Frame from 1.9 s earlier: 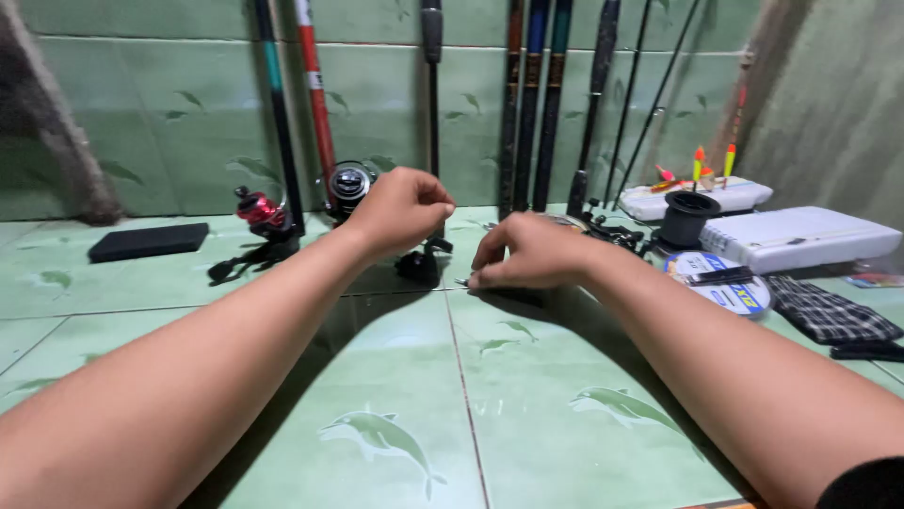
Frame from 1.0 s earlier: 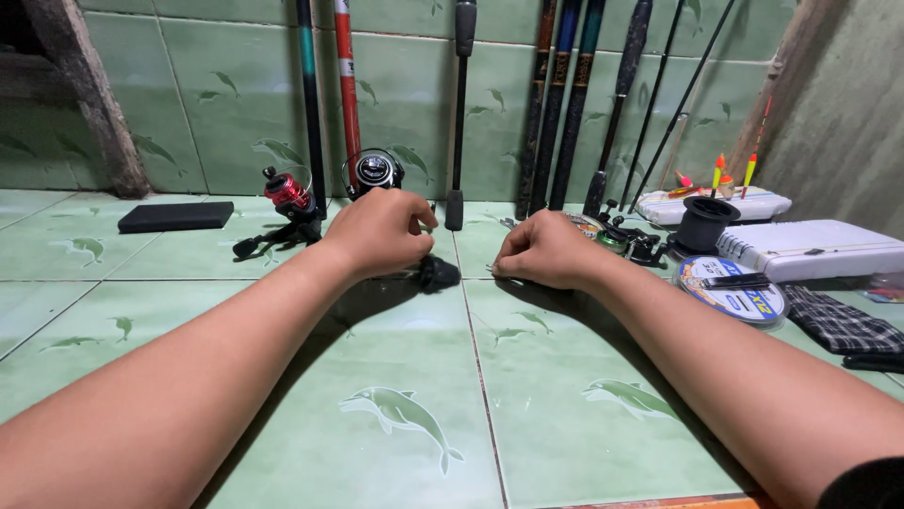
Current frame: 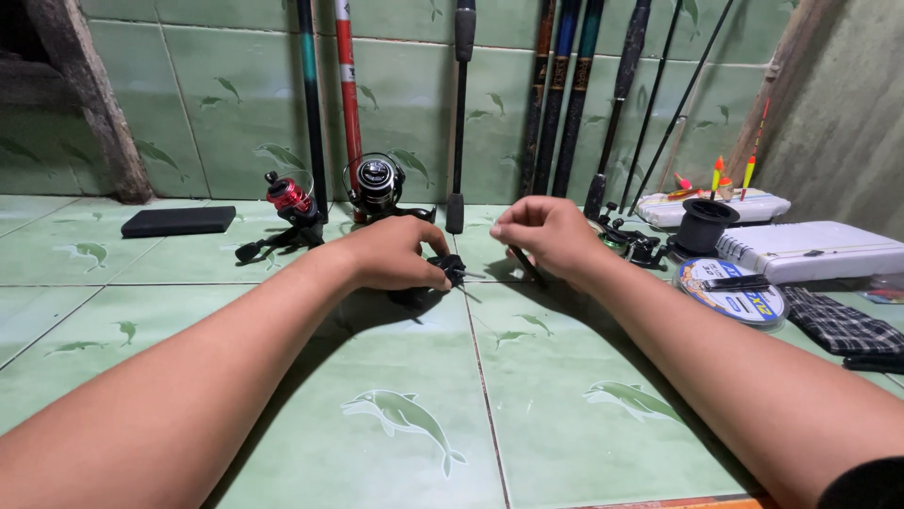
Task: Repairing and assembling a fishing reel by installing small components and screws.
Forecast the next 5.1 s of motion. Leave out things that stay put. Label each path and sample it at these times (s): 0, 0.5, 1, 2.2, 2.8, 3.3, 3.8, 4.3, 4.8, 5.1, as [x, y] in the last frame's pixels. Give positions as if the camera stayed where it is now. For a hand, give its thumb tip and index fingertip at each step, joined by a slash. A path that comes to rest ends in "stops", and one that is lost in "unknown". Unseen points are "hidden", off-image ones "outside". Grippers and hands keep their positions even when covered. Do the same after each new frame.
black fishing reel body: [444, 270] [438, 251] [431, 228] hidden [448, 259] [448, 259] [448, 259] [449, 260] [445, 216] [446, 208]
black screwdriver: [527, 264] [493, 220] [530, 247] [531, 277] stops
slim metal tool: [736, 284] [736, 284] [736, 284] [736, 284] [621, 237] [526, 199] [519, 184] hidden hidden hidden
left hand: [444, 282]/[446, 260] [447, 264]/[444, 244] [444, 244]/[429, 222] [603, 231]/[589, 226] [738, 279]/[721, 273] [508, 176]/[514, 166] [482, 195]/[485, 189] [458, 252]/[446, 248] [454, 228]/[455, 201] [459, 223]/[444, 188]
right hand: [502, 235]/[503, 227] [521, 185]/[530, 198] [510, 209]/[520, 213] [664, 241]/[665, 244] [732, 288]/[729, 274] [525, 185]/[532, 171] [548, 148]/[546, 156] [487, 233]/[483, 227] [487, 212]/[479, 205] [491, 218]/[482, 223]

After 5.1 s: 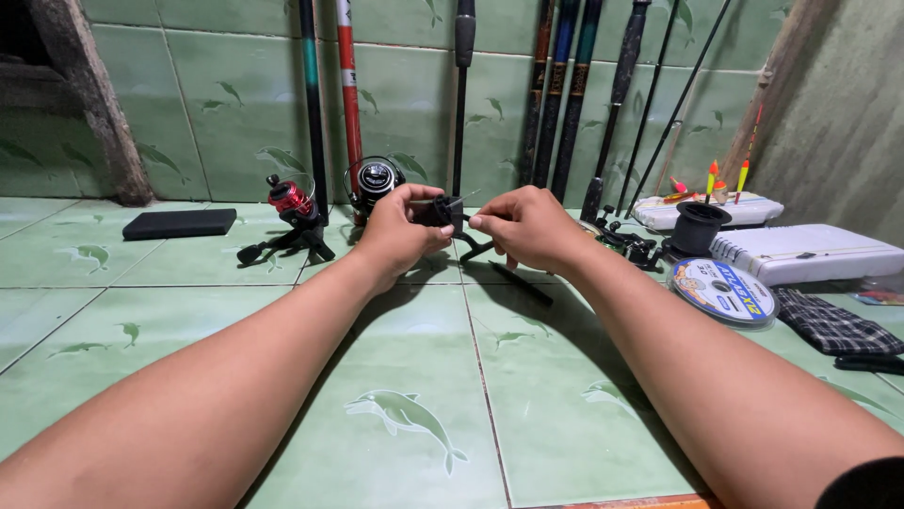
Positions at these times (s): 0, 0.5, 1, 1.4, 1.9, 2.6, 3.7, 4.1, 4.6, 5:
black fishing reel body: [439, 215] [442, 213] [444, 224] [443, 240] [445, 266] [437, 262] stops
slim metal tool: hidden hidden hidden [532, 253] [531, 254] [533, 218] [493, 195] [507, 174] [723, 193] [781, 295]
left hand: [451, 231]/[437, 195] [455, 227]/[454, 190] [458, 236]/[464, 206] [449, 252]/[456, 230] [457, 253]/[446, 224] [512, 245]/[521, 238] [472, 214]/[473, 200] [504, 206]/[499, 183] [721, 226]/[697, 209] [764, 278]/[753, 268]
right hand: [483, 226]/[474, 232] [478, 229]/[470, 238] [476, 236]/[471, 250] [524, 241]/[522, 245] [497, 237]/[493, 233] [553, 170]/[528, 172] [494, 179]/[498, 194] [506, 169]/[513, 168] [725, 204]/[728, 201] [764, 272]/[771, 268]

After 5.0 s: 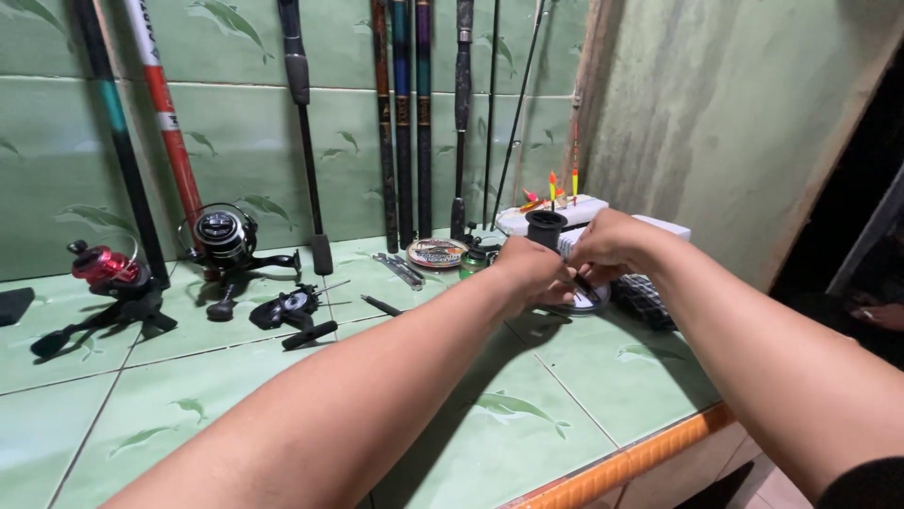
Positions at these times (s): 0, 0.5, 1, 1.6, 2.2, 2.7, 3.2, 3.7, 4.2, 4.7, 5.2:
black fishing reel body: [288, 308] [268, 312] [249, 316] [269, 314] [288, 334] [280, 337] [265, 326] [258, 324] [260, 319] [265, 322] [270, 322]
slim metal tool: [582, 287] [555, 286] [527, 285] stops
round silver-white reel gear: hidden hidden [262, 308] [277, 307] [295, 329] [290, 331] [273, 321] stops
left hand: [568, 276]/[562, 268] [369, 231]/[384, 227] [218, 300]/[227, 304] [221, 308]/[229, 308] [205, 313]/[219, 309] [197, 325]/[174, 348] [227, 327]/[237, 302] [244, 341]/[245, 303] [245, 339]/[242, 302] [246, 341]/[248, 311] [244, 334]/[247, 325]
right hand: [570, 270]/[575, 264] [405, 225]/[403, 227] [293, 304]/[291, 302] [304, 298]/[298, 294] [301, 305]/[286, 308] [307, 345]/[303, 331] [309, 320]/[287, 314] [330, 304]/[336, 286] [321, 305]/[312, 300] [298, 329]/[289, 325] [297, 331]/[292, 326]

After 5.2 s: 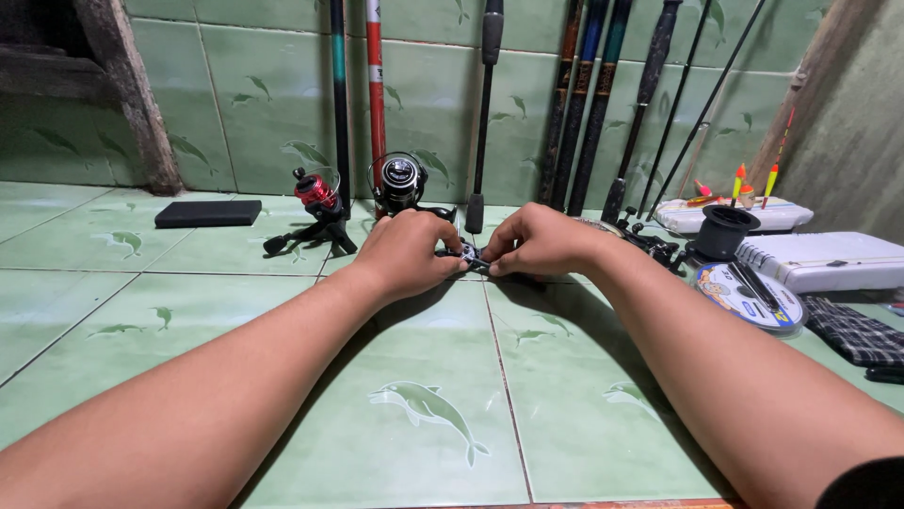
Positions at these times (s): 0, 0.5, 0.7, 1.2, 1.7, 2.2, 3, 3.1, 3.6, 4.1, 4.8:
small silver reel bearing: hidden hidden hidden hidden [488, 209] [659, 177] [724, 235] [723, 236] [718, 239] hidden hidden
left hand: [454, 262]/[455, 254] [442, 233]/[446, 233] [425, 227]/[431, 223] [423, 231]/[436, 228] [481, 199]/[482, 190] [647, 176]/[644, 181] [714, 227]/[705, 236] [714, 224]/[701, 233] [708, 220]/[698, 233] [646, 184]/[644, 193] [463, 224]/[472, 225]
right hand: [495, 272]/[490, 266] [516, 245]/[511, 240] [537, 237]/[536, 234] [520, 226]/[518, 226] [499, 210]/[495, 204] [680, 183]/[675, 174] [739, 236]/[742, 237] [738, 237]/[736, 240] [732, 238]/[724, 235] [683, 191]/[678, 187] [496, 248]/[493, 241]

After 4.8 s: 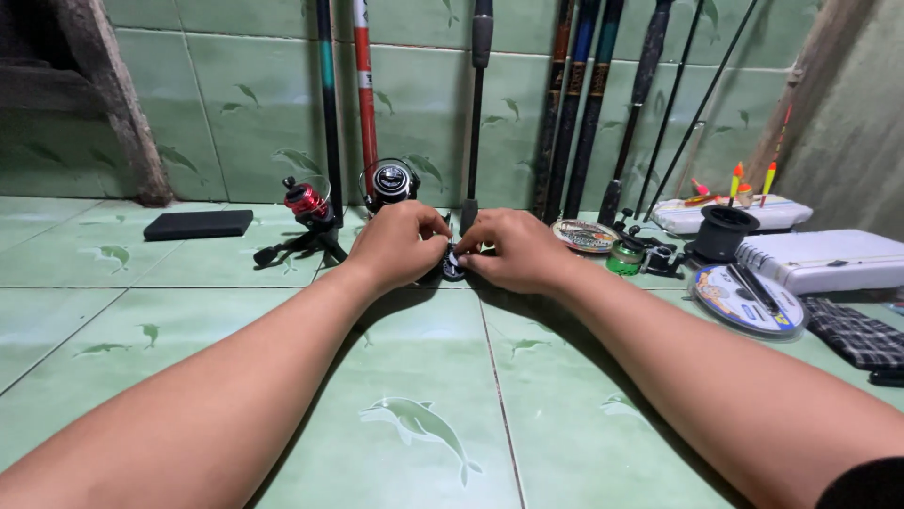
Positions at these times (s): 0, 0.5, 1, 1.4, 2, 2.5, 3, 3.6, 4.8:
black fishing reel body: [452, 264] [465, 261] [465, 261] [465, 261] [465, 261] [465, 261] [465, 261] [462, 257] [475, 257]
round silver-white reel gear: [455, 260] [461, 227] [496, 207] [569, 234] [665, 270] [654, 268] stops
left hand: [435, 240]/[444, 240] [441, 235]/[448, 227] [486, 217]/[488, 214] [614, 235]/[615, 240] [669, 273]/[649, 283] [659, 268]/[640, 283] [504, 212]/[492, 216] [437, 236]/[450, 239] [445, 264]/[456, 260]
right hand: [467, 263]/[465, 255] [473, 229]/[468, 229] [509, 204]/[507, 206] [684, 227]/[699, 238] [680, 264]/[702, 267] [699, 254]/[713, 263] [558, 215]/[555, 215] [489, 254]/[486, 254] [510, 247]/[495, 244]

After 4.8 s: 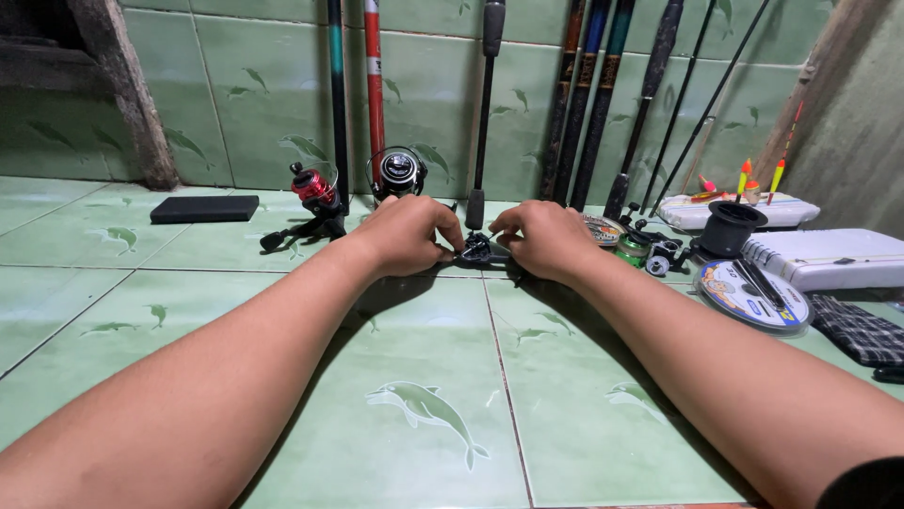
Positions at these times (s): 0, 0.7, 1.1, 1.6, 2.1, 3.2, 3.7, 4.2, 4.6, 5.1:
black fishing reel body: [476, 252] [484, 258] [486, 260] [487, 260] [462, 266] [462, 266] [462, 266] [462, 266] hidden hidden
left hand: [445, 259]/[457, 254] [456, 265]/[466, 255] [459, 269]/[467, 257] [458, 262]/[464, 262] [463, 216]/[467, 219] [472, 203]/[478, 200] [482, 201]/[485, 198] [656, 189]/[654, 187] [689, 226]/[685, 233] [684, 227]/[687, 237]
right hand: [512, 242]/[497, 239] [515, 242]/[505, 240] [521, 242]/[508, 244] [520, 243]/[510, 247] [512, 244]/[498, 233] [484, 198]/[481, 202] [499, 199]/[495, 198] [681, 183]/[692, 191] [712, 229]/[730, 234] [728, 246]/[738, 253]

